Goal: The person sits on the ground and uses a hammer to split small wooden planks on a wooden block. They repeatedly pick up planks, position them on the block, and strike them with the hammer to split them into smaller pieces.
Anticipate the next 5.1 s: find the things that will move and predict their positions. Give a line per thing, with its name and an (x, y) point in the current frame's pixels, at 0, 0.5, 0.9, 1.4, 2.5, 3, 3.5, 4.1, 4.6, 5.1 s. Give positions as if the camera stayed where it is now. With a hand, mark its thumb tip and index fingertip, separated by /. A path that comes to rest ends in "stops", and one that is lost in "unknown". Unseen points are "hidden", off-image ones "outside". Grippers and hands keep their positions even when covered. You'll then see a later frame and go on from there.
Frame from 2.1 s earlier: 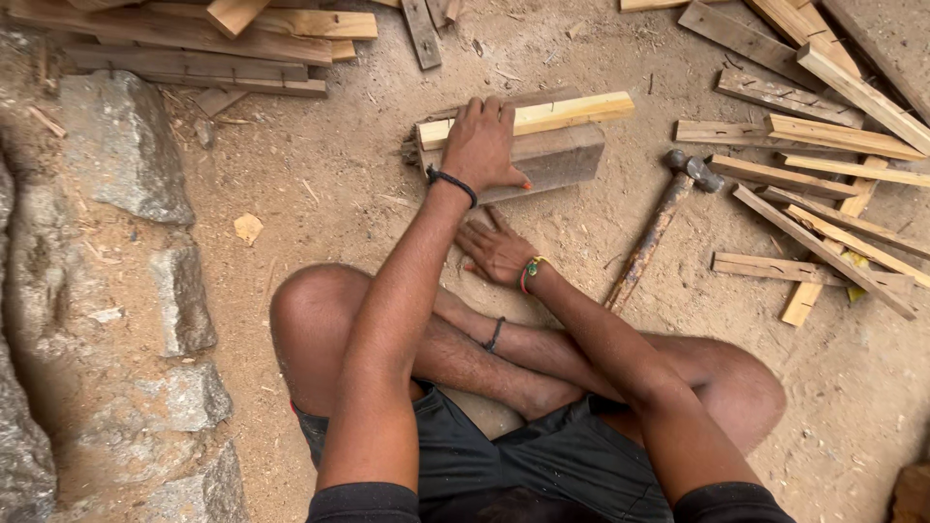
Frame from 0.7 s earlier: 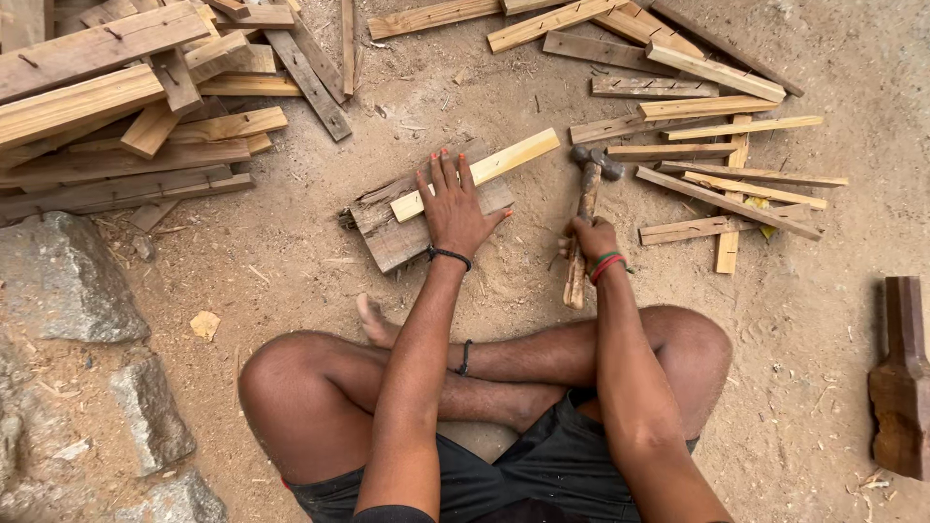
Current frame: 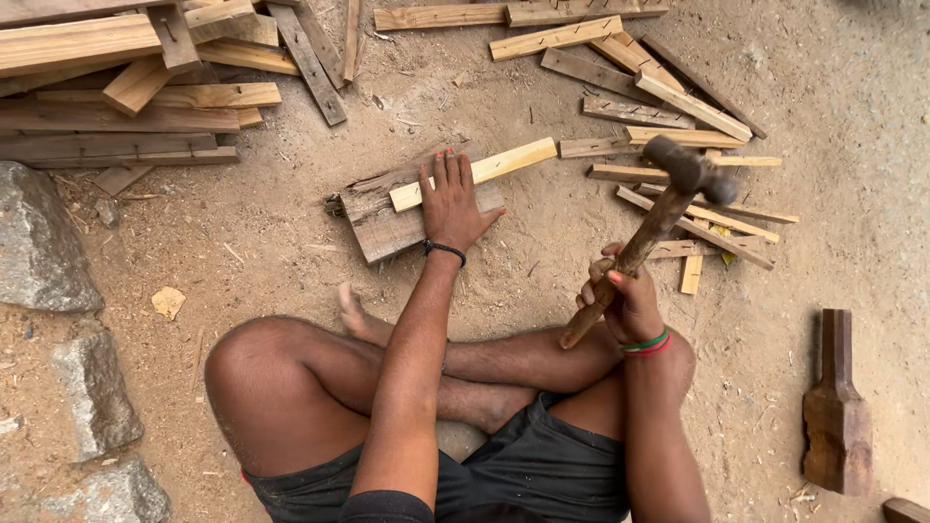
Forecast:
ball-peen hammer: (647, 232) (684, 167) (540, 210) (539, 214) (535, 210) (542, 197) (557, 278) (541, 276) (541, 276) (556, 269)
pale yellow plank: (474, 173) (475, 169) (475, 176) (477, 179) (470, 180) (474, 172) (477, 176) (476, 238) (464, 248) (467, 256)
left hand: (504, 214)/(460, 155) (500, 218)/(460, 154) (503, 221)/(464, 156) (503, 216)/(462, 157) (498, 217)/(457, 156) (499, 212)/(458, 154) (501, 220)/(464, 159) (461, 227)/(488, 227) (468, 286)/(449, 268) (467, 297)/(446, 291)
right hand: (614, 270)/(613, 255) (634, 231)/(664, 206) (548, 238)/(561, 220) (557, 241)/(571, 225) (542, 237)/(558, 223) (545, 231)/(561, 221) (551, 282)/(569, 289) (515, 291)/(518, 265) (460, 306)/(466, 297) (544, 289)/(555, 278)

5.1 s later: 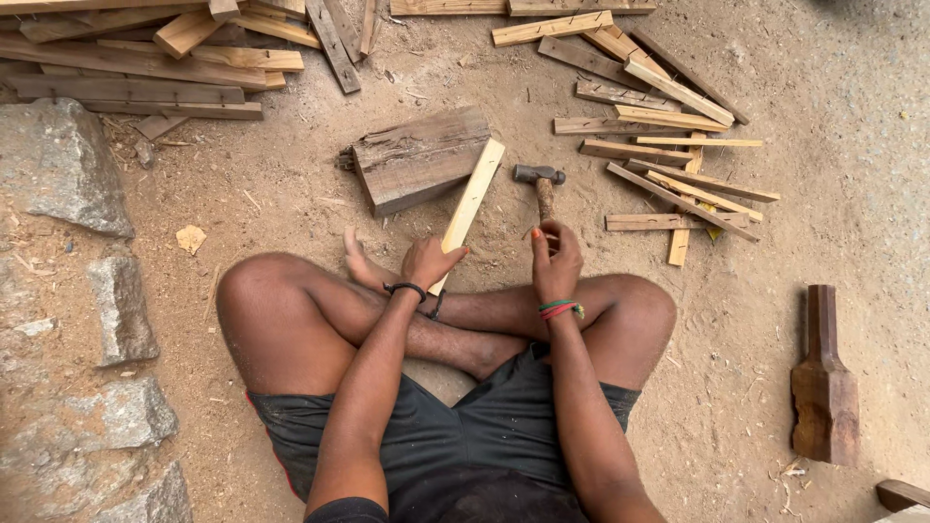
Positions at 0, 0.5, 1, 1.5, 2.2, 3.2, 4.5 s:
ball-peen hammer: (546, 221) (534, 223) (606, 193) (548, 192) (558, 195) (543, 224) (519, 278)
pale yellow plank: (466, 215) (468, 208) (484, 201) (485, 202) (485, 203) (485, 204) outside
left hand: (466, 252)/(447, 250) (467, 229)/(459, 244) (480, 215)/(473, 244) (479, 214)/(473, 240) (480, 215)/(476, 239) (478, 217)/(474, 239) outside
right hand: (535, 232)/(546, 225) (525, 226)/(520, 231) (577, 209)/(587, 212) (536, 212)/(550, 203) (540, 216)/(555, 209) (532, 247)/(551, 236) (497, 278)/(517, 276)

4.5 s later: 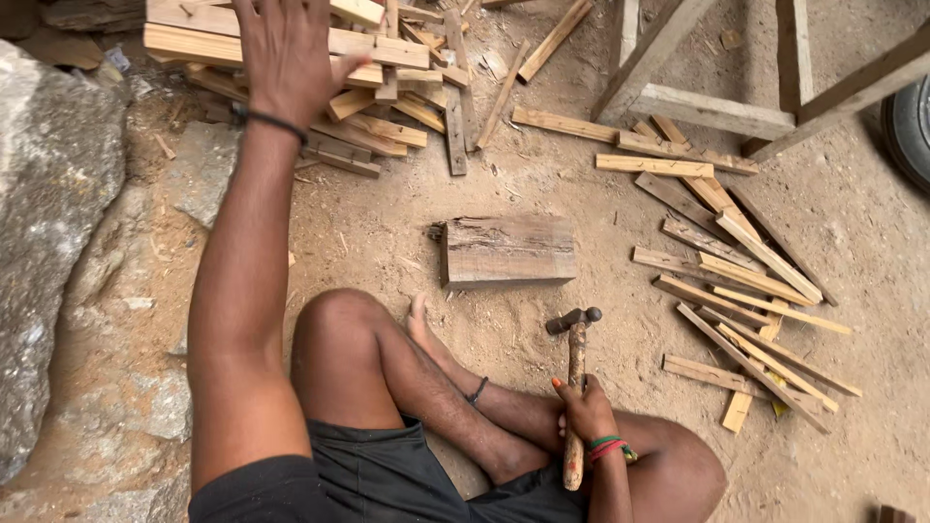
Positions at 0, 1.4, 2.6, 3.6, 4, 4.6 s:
ball-peen hammer: (575, 385) (578, 403) (588, 373) (613, 358) (652, 285) (613, 289)
long brown plank with nails: (753, 368) (856, 374) (541, 255) (562, 259) stops
left hand: (377, 85)/(335, 9) (715, 315)/(724, 313) (502, 305)/(478, 287) (520, 315)/(505, 319) stops
right hand: (555, 382)/(574, 382) (564, 418)/(571, 417) (593, 372)/(586, 377) (584, 395)/(596, 392) (613, 331)/(629, 333) (599, 331)/(617, 333)

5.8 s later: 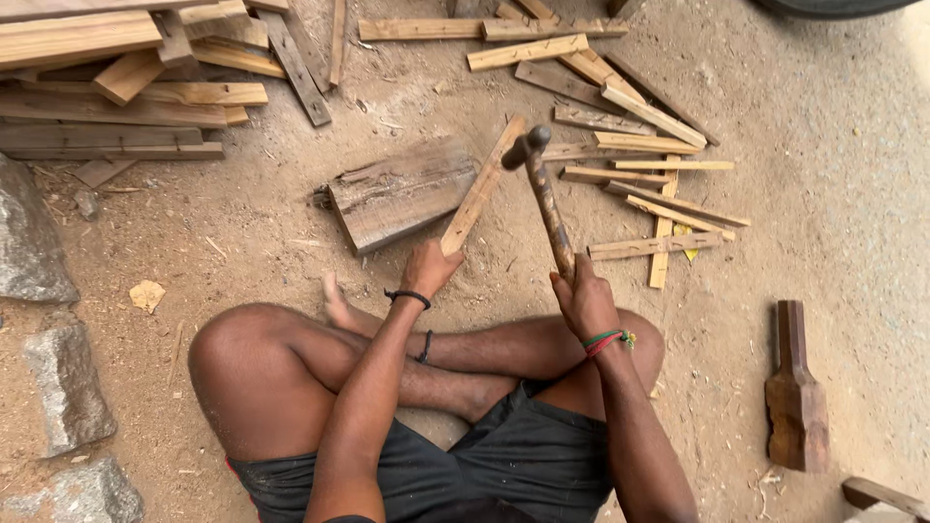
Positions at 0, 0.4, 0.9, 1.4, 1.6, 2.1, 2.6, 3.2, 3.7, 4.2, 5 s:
ball-peen hammer: (552, 221) (529, 237) (609, 229) (537, 274) (507, 275) (599, 274) (498, 274) (510, 270) (498, 291) (529, 312) (497, 296)
long brown plank with nails: (482, 186) (481, 199) (483, 195) (483, 203) (486, 197) (489, 201) (481, 189) (481, 189) (492, 184) (516, 163) hidden
right hand: (555, 281)/(573, 275) (532, 278)/(550, 276) (570, 304)/(584, 306) (535, 328)/(552, 318) (516, 325)/(534, 321) (560, 338)/(576, 338) (506, 326)/(522, 315) (511, 333)/(527, 327) (514, 340)/(530, 327) (522, 336)/(523, 341) (502, 326)/(511, 337)

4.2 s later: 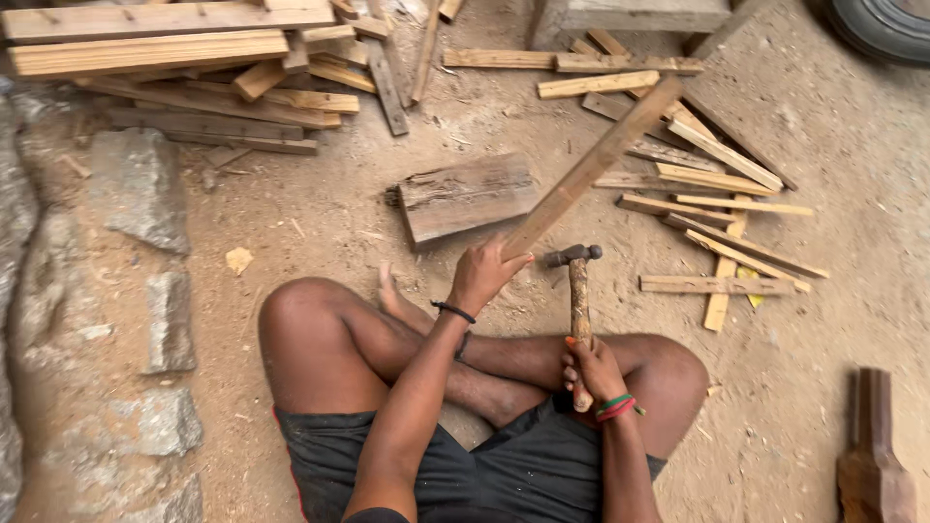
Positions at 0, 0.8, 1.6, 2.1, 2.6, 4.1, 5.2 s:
ball-peen hammer: (580, 320) (550, 300) (591, 326) outside hidden hidden outside
long brown plank with nails: (589, 171) hidden (224, 15) (224, 15) (224, 15) hidden hidden
tan plank with nails: (716, 285) (716, 285) (716, 285) (716, 285) (716, 285) (716, 285) (739, 308)
weathered wooden block: (466, 200) (466, 200) (466, 200) (466, 200) (466, 200) (521, 228) (563, 259)
right hand: (570, 342)/(569, 347) (551, 329)/(558, 342) (582, 373)/(587, 360) outside outside outside outside

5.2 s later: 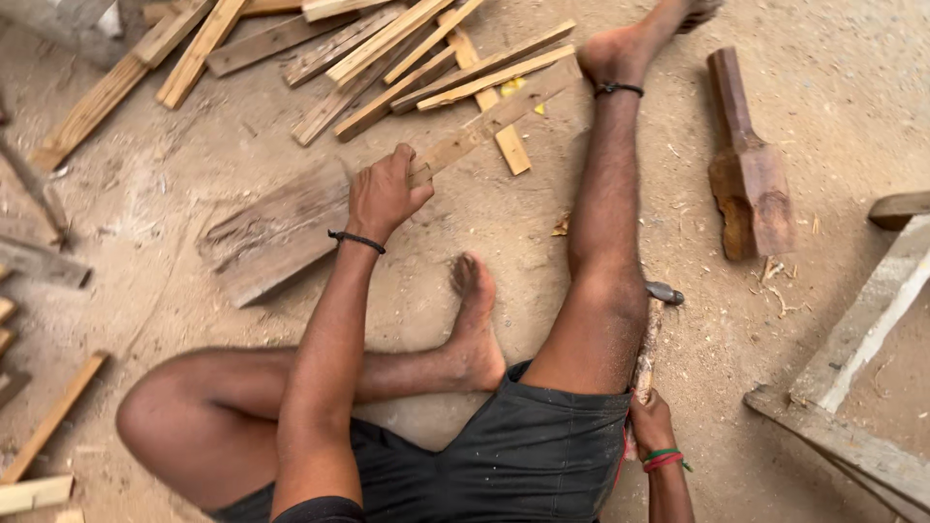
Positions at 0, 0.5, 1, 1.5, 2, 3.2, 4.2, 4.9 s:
ball-peen hammer: (650, 353) (670, 343) (494, 298) (460, 307) (466, 253) (459, 242) (466, 226) (462, 252)
tan plank with nails: (491, 121) (349, 213) (339, 235) (335, 225) (341, 223) stops
left hand: (423, 185)/(403, 161) (334, 255)/(317, 230) (319, 278)/(299, 246) (334, 262)/(281, 221) (326, 248)/(283, 223) (324, 240)/(285, 215) (329, 240)/(293, 216) (333, 236)/(299, 212)
right hand: (627, 390)/(623, 389) (626, 397)/(634, 399) (486, 353)/(495, 346) (460, 328)/(460, 334) (456, 301)/(473, 279) (446, 293)/(469, 258) (460, 273)/(475, 252) (462, 286)/(475, 259)

